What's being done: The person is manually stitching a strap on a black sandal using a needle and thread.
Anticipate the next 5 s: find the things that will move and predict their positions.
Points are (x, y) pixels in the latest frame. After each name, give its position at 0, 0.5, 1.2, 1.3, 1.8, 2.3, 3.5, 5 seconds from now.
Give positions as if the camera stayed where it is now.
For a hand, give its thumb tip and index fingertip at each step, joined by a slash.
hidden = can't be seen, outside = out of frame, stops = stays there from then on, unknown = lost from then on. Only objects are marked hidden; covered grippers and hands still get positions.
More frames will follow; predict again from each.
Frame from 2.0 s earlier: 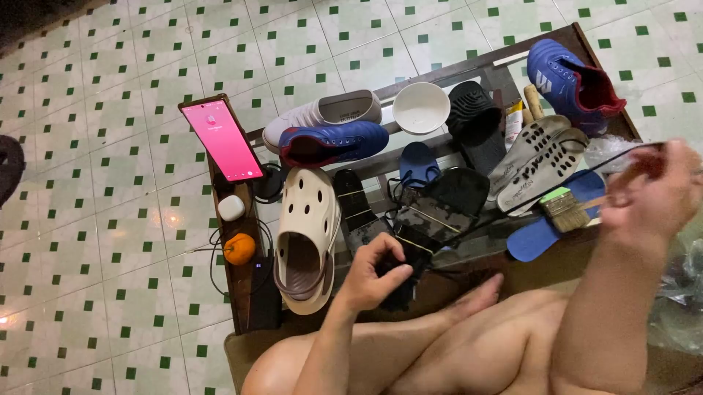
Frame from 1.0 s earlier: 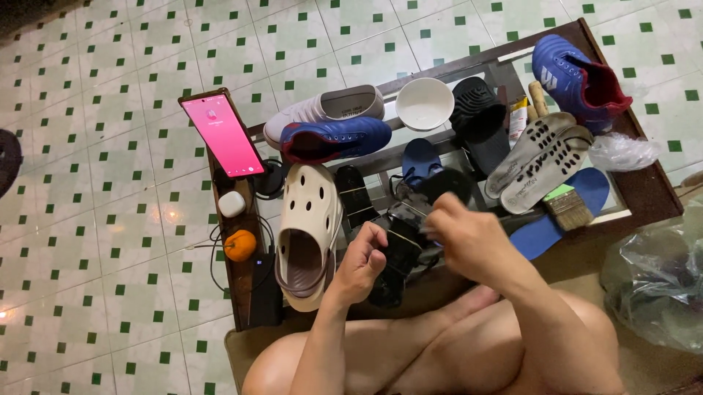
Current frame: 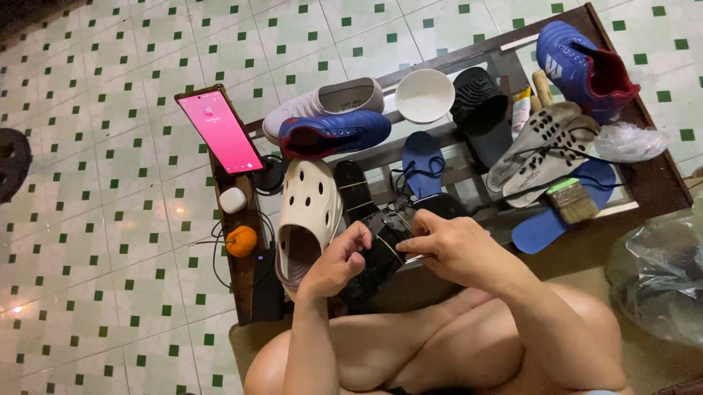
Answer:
black sandal with camouflage strap: (393, 244) (398, 251) (415, 251) (417, 254) (417, 249) (401, 262) (415, 225) (421, 248)
black shoelace: (538, 189) (518, 189) (530, 157) (531, 157) (531, 156) (527, 185) (528, 182) (532, 188)
metal tweezers: (404, 223) (415, 222) (467, 193) (465, 193) (465, 191) (417, 249) hidden (437, 234)
left hand: (357, 263)/(369, 250) (371, 262)/(375, 252) (391, 263)/(398, 239) (396, 259)/(404, 248) (390, 251)/(403, 247) (383, 261)/(407, 242) (386, 243)/(394, 235) (400, 254)/(406, 247)
right hand: (423, 256)/(409, 255) (441, 211)/(429, 221) (468, 186)/(471, 191) (472, 184)/(468, 191) (475, 181)/(466, 185) (421, 246)/(417, 242) (427, 280)/(420, 281) (432, 230)/(417, 207)

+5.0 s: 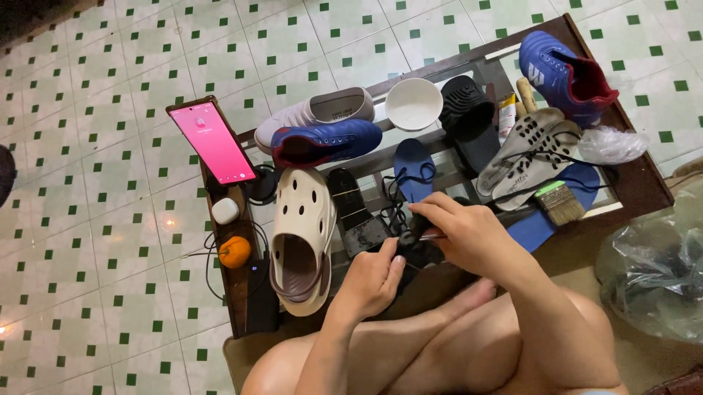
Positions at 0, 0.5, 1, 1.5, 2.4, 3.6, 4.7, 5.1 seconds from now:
black sandal with camouflage strap: (417, 250) (419, 257) (401, 233) (382, 214) (392, 215) (409, 216) (414, 221) (413, 221)
black shoelace: (525, 189) (530, 182) (522, 188) (402, 288) (427, 274) (396, 233) stops
metal tweezers: (433, 236) (452, 222) (452, 223) (480, 294) hidden (418, 250) (430, 234) (430, 235)
left hand: (396, 257)/(403, 250) (397, 271)/(395, 257) (382, 252)/(376, 234) (372, 233)/(377, 212) (381, 247)/(382, 213) (393, 249)/(398, 218) (405, 251)/(405, 221) (406, 260)/(403, 225)
right hand: (428, 233)/(412, 210) (453, 223)/(448, 217) (456, 216)/(459, 217) (416, 322)/(417, 318) (435, 271)/(417, 255) (412, 235)/(416, 237) stops

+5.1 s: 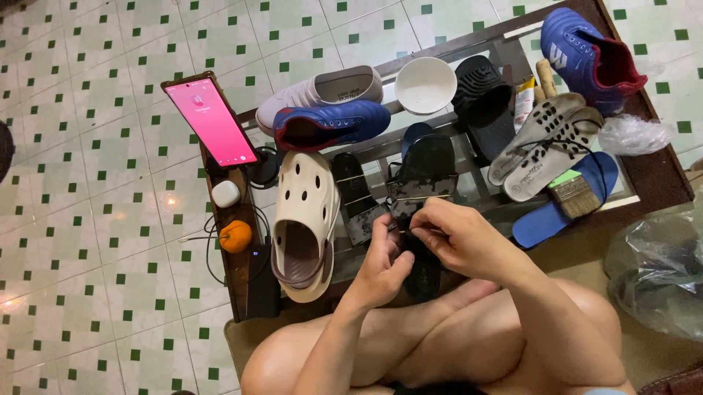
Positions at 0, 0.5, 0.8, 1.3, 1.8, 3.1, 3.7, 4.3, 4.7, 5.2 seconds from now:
black sandal with camouflage strap: (421, 214) (419, 214) (421, 216) (426, 215) (424, 214) (418, 209) (419, 209) (417, 210) (418, 211) (407, 211)
metal tweezers: (439, 230) (439, 232) (440, 234) (446, 239) (439, 236) hidden hidden hidden hidden (413, 268)
left hand: (413, 255)/(411, 218) (412, 249)/(405, 219) (411, 245)/(408, 217) (420, 248)/(414, 219) (412, 242)/(409, 216) (404, 239)/(401, 211) (402, 246)/(398, 211) (406, 255)/(403, 206) (401, 255)/(402, 205) (392, 254)/(391, 205)
right hand: (417, 233)/(419, 231) (414, 236)/(416, 235) (420, 238)/(424, 243) (425, 243)/(436, 254) (418, 237)/(423, 246) (408, 236)/(404, 239) (405, 240)/(403, 238) (408, 245)/(407, 239) (406, 234)/(410, 245) (403, 236)/(400, 241)

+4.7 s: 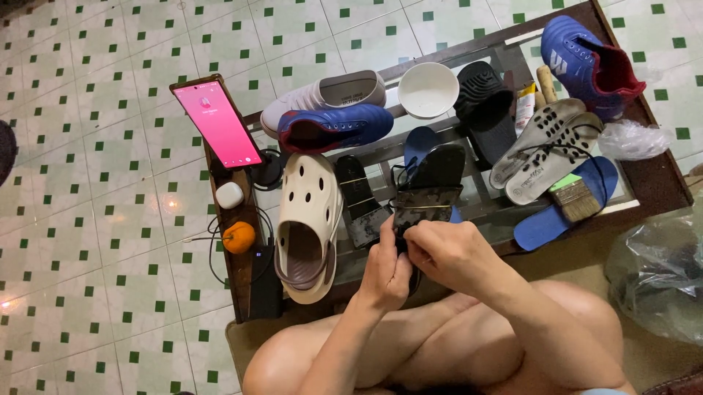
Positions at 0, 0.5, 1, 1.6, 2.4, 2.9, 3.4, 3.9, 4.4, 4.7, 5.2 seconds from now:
black sandal with camouflage strap: (421, 214) (409, 213) (400, 212) (396, 214) (372, 205) (376, 206) (388, 208) (392, 209) (396, 210) (394, 210) (405, 209)
black shoelace: (401, 237) (394, 238) (422, 249) (429, 266) (426, 262) stops
metal tweezers: hidden (416, 270) (455, 242) (457, 212) (458, 185) (435, 203) (401, 229) (406, 223) (407, 221) (418, 218) (407, 227)
left hand: (403, 257)/(404, 207) (394, 256)/(394, 208) (390, 250)/(388, 202) (390, 238)/(387, 207) (369, 232)/(360, 204) (379, 239)/(365, 204) (397, 245)/(380, 208) (396, 244)/(385, 209) (387, 233)/(385, 201) (387, 232)/(385, 203) (398, 239)/(391, 211)
right hand: (409, 237)/(413, 247) (406, 238)/(403, 243) (438, 228)/(423, 228) (439, 226)/(427, 219) (444, 167)/(427, 174) (436, 203)/(431, 195) (417, 234)/(410, 225) (438, 225)/(416, 218) (434, 223)/(421, 217) (433, 225)/(433, 213) (402, 231)/(405, 226)

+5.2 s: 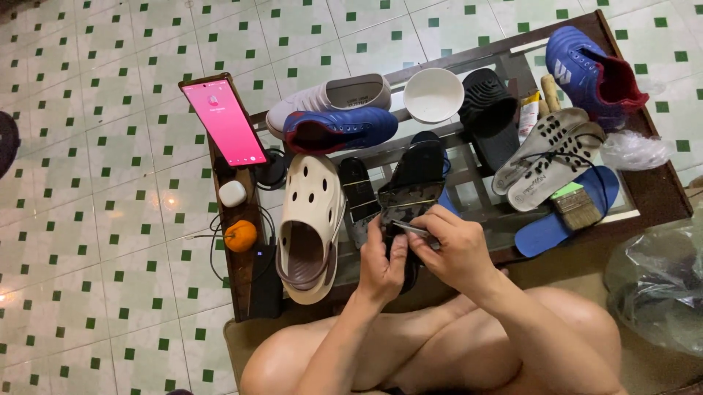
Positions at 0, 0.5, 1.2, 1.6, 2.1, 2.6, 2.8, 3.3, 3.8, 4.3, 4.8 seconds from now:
black sandal with camouflage strap: (409, 211) (404, 215) (407, 217) (420, 217) (421, 215) (408, 220) (405, 218) (401, 214) (405, 221) (405, 221) (413, 227)
black shoelace: (426, 259) (423, 255) (423, 232) (407, 209) (409, 209) (420, 192) (416, 184) (405, 206) (419, 188) (413, 193) (431, 206)
metal tweezers: (411, 228) (430, 226) (435, 222) (400, 242) (415, 228) (446, 218) (436, 230) (414, 240) (463, 208) (411, 224) (449, 216)
left hand: (402, 240)/(394, 213) (393, 236)/(395, 209) (391, 235)/(392, 212) (412, 240)/(407, 217) (414, 244)/(411, 216) (401, 230)/(401, 214) (395, 233)/(385, 207) (392, 237)/(383, 212) (399, 229)/(402, 210) (396, 235)/(391, 216) (402, 235)/(406, 217)
right hand: (406, 232)/(409, 228) (419, 227)/(419, 225) (424, 230)/(425, 232) (406, 236)/(395, 233) (417, 233)/(408, 224) (454, 230)/(427, 218) (430, 236)/(420, 226) (403, 237)/(404, 231) (450, 203)/(441, 197) (411, 231)/(417, 220) (444, 224)/(448, 223)

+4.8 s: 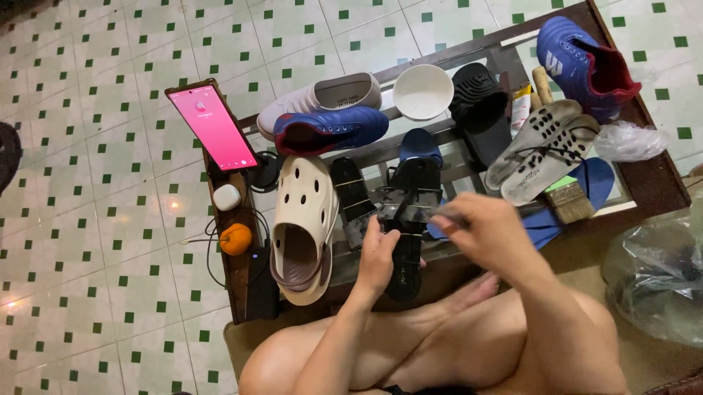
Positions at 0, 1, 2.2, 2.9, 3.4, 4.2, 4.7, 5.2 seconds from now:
black sandal with camouflage strap: (408, 225) (415, 235) (391, 226) (391, 223) (406, 219) (409, 211) (416, 215) (417, 215)
black shoelace: (423, 203) (499, 200) (508, 176) (487, 193) (488, 188) (476, 191) stops
metal tweezers: (442, 213) (650, 133) (646, 136) (403, 229) (428, 231) (421, 231) (416, 242) (405, 236)
left hand: (396, 233)/(400, 215) (405, 246)/(407, 231) (384, 235)/(392, 220) (386, 233)/(392, 216) (414, 257)/(386, 206) (411, 245)/(399, 202) (408, 250)/(406, 229) (415, 248)/(409, 226)
right hand: (437, 221)/(441, 221) (634, 133)/(640, 114) (640, 124)/(640, 127) (431, 217)/(419, 228) (429, 230)/(414, 224) (416, 231)/(410, 230) (424, 220)/(410, 229) (421, 219)/(407, 224)

